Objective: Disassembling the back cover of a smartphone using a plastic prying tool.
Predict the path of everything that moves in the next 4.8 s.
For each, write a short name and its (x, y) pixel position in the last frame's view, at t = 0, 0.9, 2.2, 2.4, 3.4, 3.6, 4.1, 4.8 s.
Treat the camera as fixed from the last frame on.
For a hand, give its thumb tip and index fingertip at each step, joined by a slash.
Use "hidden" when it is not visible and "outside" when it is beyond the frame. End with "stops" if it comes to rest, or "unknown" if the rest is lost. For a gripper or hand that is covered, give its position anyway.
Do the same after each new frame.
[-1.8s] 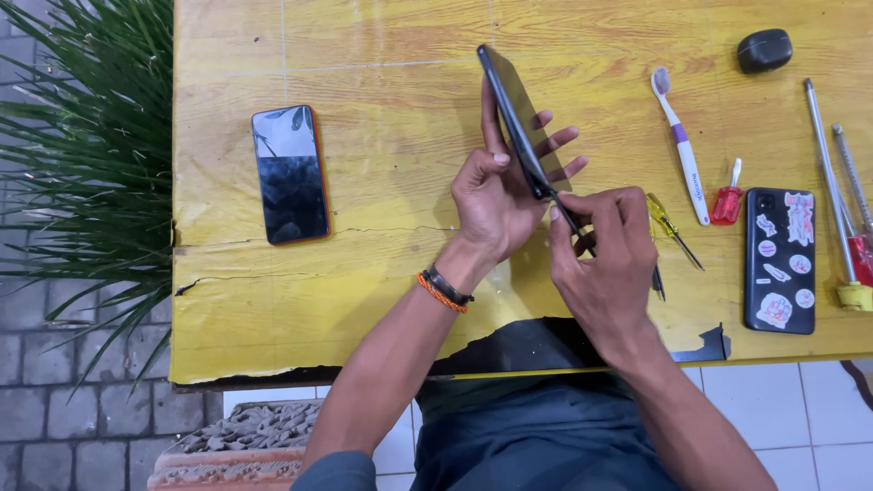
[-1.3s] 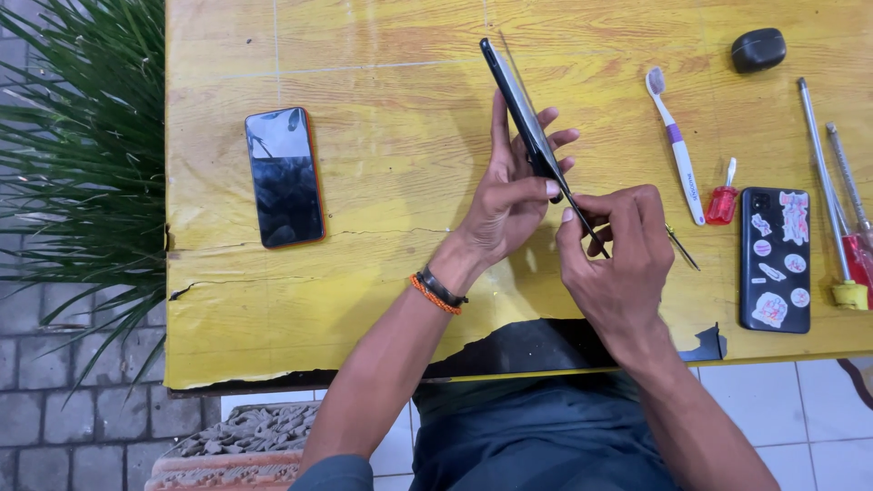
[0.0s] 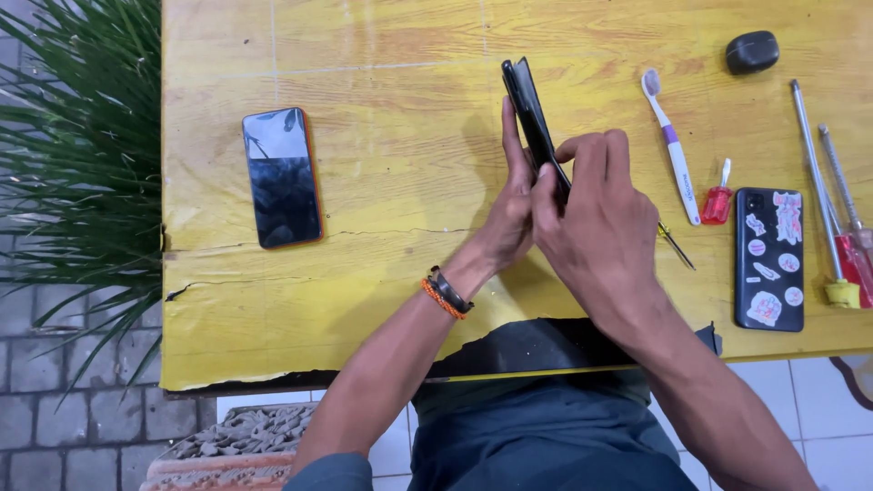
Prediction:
black Samsung smartphone body: (531, 130) (507, 118) (527, 147) (537, 144) (506, 148) (506, 148) (506, 148) (512, 140)
black plastic prying tool: (562, 184) (589, 192) (670, 91) (836, 24) (642, 180) (623, 184) (641, 234) (656, 220)
copper-backed screen panel: (542, 120) (518, 113) (662, 63) (705, 7) (556, 155) (535, 150) (369, 85) (355, 101)
left hand: (559, 170)/(504, 105) (539, 189)/(513, 94) (542, 156)/(564, 142) (549, 156)/(559, 135) (532, 140)/(533, 124) (583, 165)/(491, 87) (400, 90)/(313, 49) (531, 182)/(481, 114)
right hand: (547, 172)/(570, 161) (538, 197)/(549, 157) (666, 70)/(671, 99) (732, 23)/(768, 3) (580, 191)/(594, 188) (558, 194)/(573, 193) (605, 236)/(599, 237) (646, 249)/(625, 228)

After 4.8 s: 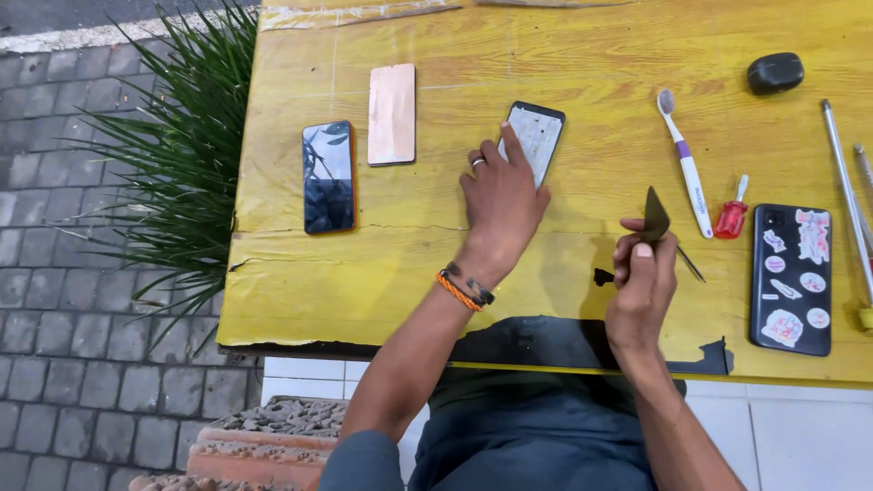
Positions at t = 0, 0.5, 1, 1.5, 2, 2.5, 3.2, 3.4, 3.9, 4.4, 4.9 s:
black Samsung smartphone body: (529, 150) (504, 113) (500, 122) (516, 130) (509, 129) (508, 126) (511, 132) (515, 129) (527, 136) (526, 137) (508, 126)
black plastic prying tool: (653, 221) (692, 117) (691, 78) (620, 108) (582, 134) (579, 134) (572, 141) (573, 139) (579, 125) (581, 122) (556, 139)
phone back cover with gray-blue inside: hidden hidden (500, 121) (516, 129) (509, 128) (508, 125) (511, 131) (515, 128) (527, 135) (526, 136) (508, 125)
left hand: (546, 189)/(500, 125) (511, 133)/(508, 95) (474, 100)/(525, 97) (515, 130)/(502, 94) (518, 131)/(494, 100) (518, 128)/(492, 95) (522, 137)/(494, 97) (526, 133)/(502, 95) (532, 141)/(513, 97) (533, 141)/(508, 99) (518, 127)/(491, 97)
right hand: (642, 248)/(625, 228) (699, 133)/(695, 132) (693, 86)/(703, 73) (635, 119)/(633, 105) (571, 147)/(571, 165) (568, 148)/(570, 166) (560, 158)/(564, 173) (559, 155)/(559, 170) (586, 135)/(574, 140) (583, 125)/(580, 140) (557, 150)/(559, 165)

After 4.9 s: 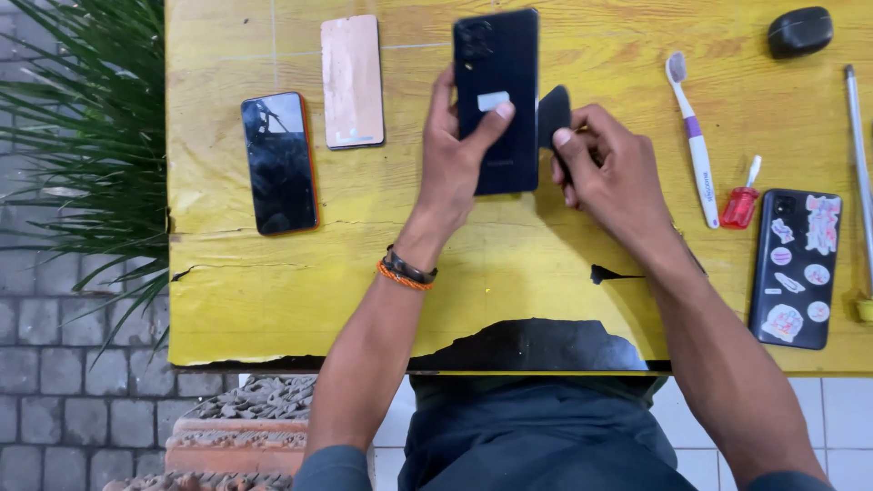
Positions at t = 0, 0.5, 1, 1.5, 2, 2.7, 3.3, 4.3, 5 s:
black Samsung smartphone body: (496, 102) (460, 93) (439, 110) (436, 102) (451, 90) (492, 108) (523, 125) (487, 108) (506, 152)
black plastic prying tool: (555, 120) (500, 189) (502, 192) (516, 190) (516, 159) (540, 133) (663, 78) (663, 48) (733, 23)
phone back cover with gray-blue inside: (496, 102) (460, 94) (438, 110) (437, 101) (455, 87) (504, 104) (531, 124) (592, 97) (651, 72)
left hand: (510, 107)/(475, 64) (469, 88)/(427, 60) (417, 79)/(434, 57) (422, 81)/(398, 63) (481, 141)/(407, 55) (539, 164)/(464, 73) (560, 159)/(491, 75) (479, 121)/(473, 59) (497, 124)/(486, 93)
right hand: (556, 134)/(558, 152) (502, 186)/(513, 207) (489, 210)/(512, 187) (500, 181)/(509, 174) (530, 168)/(537, 170) (553, 152)/(562, 162) (634, 107)/(669, 95) (634, 84)/(666, 55) (695, 60)/(736, 38)

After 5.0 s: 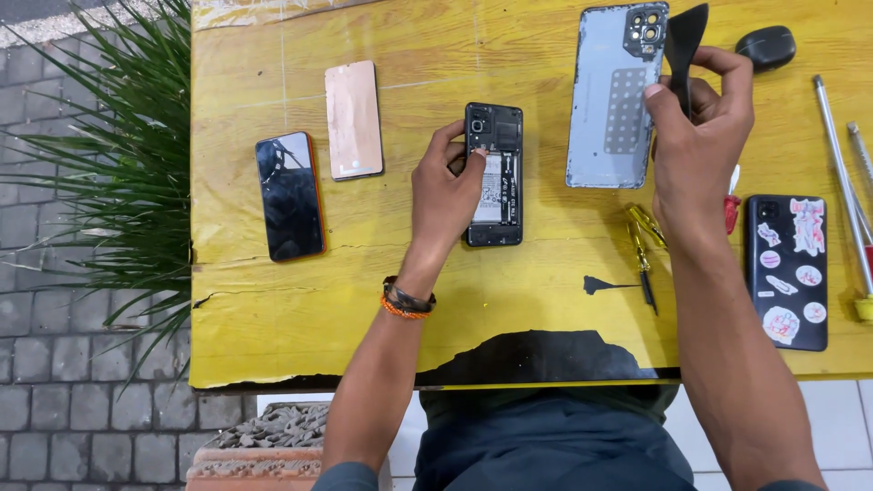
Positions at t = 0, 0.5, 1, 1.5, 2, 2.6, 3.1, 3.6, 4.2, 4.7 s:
black Samsung smartphone body: (494, 175) (491, 199) (496, 214) (508, 214) (507, 223) stops
black plastic prying tool: (683, 49) (680, 50) (680, 48) (675, 52) (668, 56) (660, 63) (667, 68) (662, 68) (602, 89) (583, 96)
phone back cover with gray-blue inside: (617, 95) (612, 97) (612, 98) (608, 99) (603, 103) (599, 112) (603, 116) (600, 114) (544, 127) (527, 135)
left hand: (481, 150)/(471, 123) (467, 170)/(474, 150) (454, 185)/(467, 164) (475, 184)/(478, 178) (481, 184)/(476, 178) (484, 184)/(473, 173) (484, 184)/(475, 170) (484, 186)/(475, 170) (518, 155)/(514, 139) (510, 155)/(505, 142)
right hand: (654, 83)/(687, 62) (652, 85)/(683, 62) (652, 86)/(682, 63) (649, 87)/(679, 64) (644, 89)/(671, 67) (634, 93)/(666, 71) (645, 99)/(673, 66) (635, 95)/(667, 71) (578, 121)/(610, 93) (551, 127)/(581, 101)

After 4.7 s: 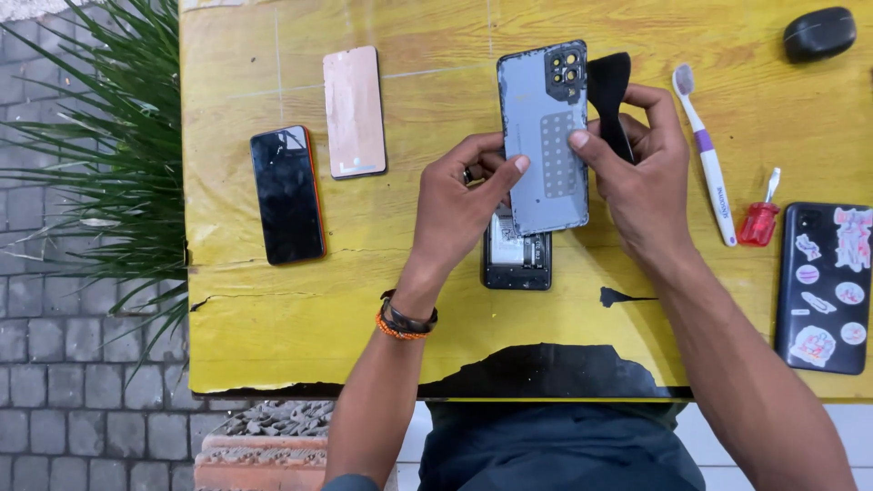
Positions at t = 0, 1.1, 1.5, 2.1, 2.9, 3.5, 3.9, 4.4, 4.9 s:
black plastic prying tool: (610, 95) (601, 99) (593, 102) (588, 104) (596, 107) (615, 97) (646, 85) (662, 76) (662, 75)
phone back cover with gray-blue inside: (544, 138) (556, 143) (551, 142) (552, 145) (562, 136) (449, 117) (409, 107) (276, 89) (359, 200)
left hand: (525, 161)/(519, 144) (511, 165)/(505, 151) (501, 161)/(494, 145) (499, 160)/(494, 143) (579, 201)/(494, 102) (492, 157)/(402, 97) (441, 141)/(360, 93) (316, 118)/(229, 83) (392, 218)/(324, 184)
right hand: (572, 130)/(606, 100) (574, 136)/(602, 95) (568, 142)/(595, 98) (582, 128)/(587, 96) (563, 150)/(600, 94) (597, 117)/(616, 99) (635, 110)/(647, 89) (653, 101)/(665, 83) (652, 105)/(665, 84)

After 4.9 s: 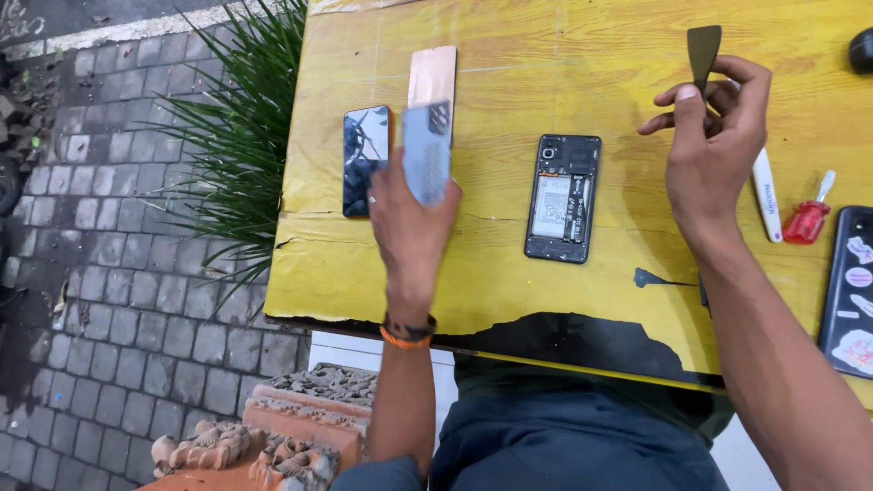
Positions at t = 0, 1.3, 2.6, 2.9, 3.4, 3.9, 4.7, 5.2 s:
black plastic prying tool: (703, 60) (688, 68) stops
copper-backed screen panel: (432, 82) (432, 82) (432, 82) (432, 82) (441, 71) (432, 56) (365, 233) (382, 236)
phone back cover with gray-blue inside: (426, 153) (411, 201) (438, 209) stops
orange-edged smartphone: (366, 161) (366, 161) (366, 161) (360, 147) (363, 107) (363, 107) (363, 107) (387, 87)
left hand: (450, 183)/(398, 147) (430, 223)/(397, 193) (432, 179)/(384, 149) (381, 164)/(341, 137) (470, 99)/(424, 76) (445, 86)/(432, 88) (397, 236)/(358, 213) (406, 118)/(372, 103)
right hand: (692, 87)/(704, 68) (680, 91)/(692, 75) stops

